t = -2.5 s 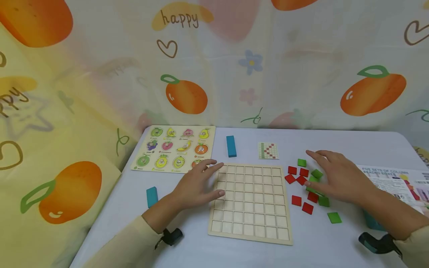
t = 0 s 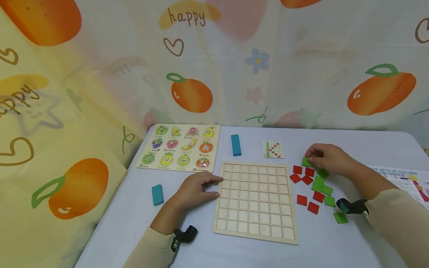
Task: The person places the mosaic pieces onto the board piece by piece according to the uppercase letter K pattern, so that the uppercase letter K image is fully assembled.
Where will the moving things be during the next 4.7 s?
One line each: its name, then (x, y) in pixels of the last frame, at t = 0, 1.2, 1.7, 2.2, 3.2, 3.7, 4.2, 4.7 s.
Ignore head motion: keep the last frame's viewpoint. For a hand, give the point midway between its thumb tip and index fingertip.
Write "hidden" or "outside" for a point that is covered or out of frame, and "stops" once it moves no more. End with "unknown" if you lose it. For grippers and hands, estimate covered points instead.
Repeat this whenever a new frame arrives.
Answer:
green square mosaic tile: (306, 162) (270, 160) (253, 160) (238, 167) stops
right hand: (302, 159) (265, 156) (249, 156) (234, 163) (231, 167) (233, 167) (246, 166) (270, 162)

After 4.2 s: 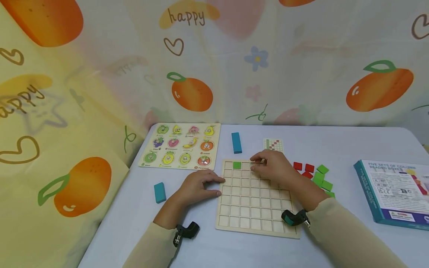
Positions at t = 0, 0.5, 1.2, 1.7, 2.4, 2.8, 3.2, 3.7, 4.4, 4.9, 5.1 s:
green square mosaic tile: (322, 169) (322, 169) (322, 169) (322, 170) (323, 168) (323, 169) (317, 164) (300, 159) (272, 162) (257, 164) (250, 165)
right hand: (247, 164) (270, 159) (306, 156) (314, 164) (318, 166) (320, 164) (313, 161) (294, 156) (267, 158) (253, 160) (246, 161)

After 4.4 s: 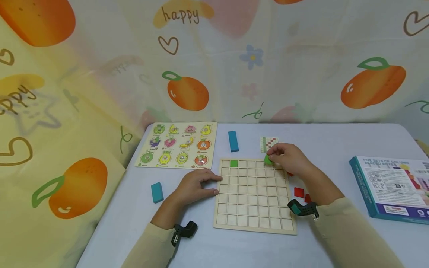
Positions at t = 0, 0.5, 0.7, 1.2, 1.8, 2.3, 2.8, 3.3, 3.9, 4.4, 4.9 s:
green square mosaic tile: (269, 160) (254, 162) (247, 163) (235, 169) stops
right hand: (264, 156) (249, 158) (243, 159) (231, 164) (229, 169) (229, 170) (228, 171) (239, 167) (265, 164) (290, 167) (307, 169)

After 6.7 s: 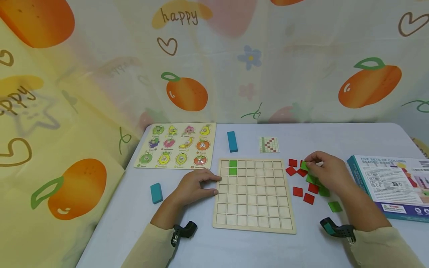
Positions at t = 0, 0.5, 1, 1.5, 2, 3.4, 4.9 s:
green square mosaic tile: (305, 166) (285, 165) (260, 168) (243, 173) (233, 177) stops
right hand: (300, 162) (281, 160) (257, 164) (239, 168) (228, 174) (227, 180) (277, 172)

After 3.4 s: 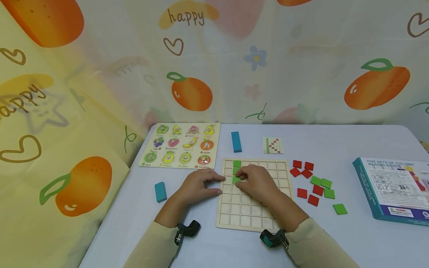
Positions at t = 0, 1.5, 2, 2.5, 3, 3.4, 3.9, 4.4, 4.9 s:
green square mosaic tile: (316, 180) hidden hidden (316, 180) (316, 180) (316, 181) (313, 178) (297, 175) (278, 174)
right hand: (231, 180) (282, 173) (303, 177) (310, 181) (310, 180) (311, 178) (308, 173) (293, 170) (274, 169)

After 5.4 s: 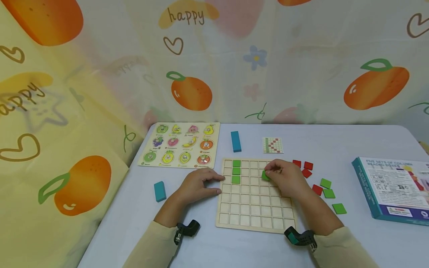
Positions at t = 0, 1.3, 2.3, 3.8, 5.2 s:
green square mosaic tile: (266, 176) (239, 184) (235, 189) stops
right hand: (261, 171) (234, 180) (230, 187) (257, 177) (319, 182)

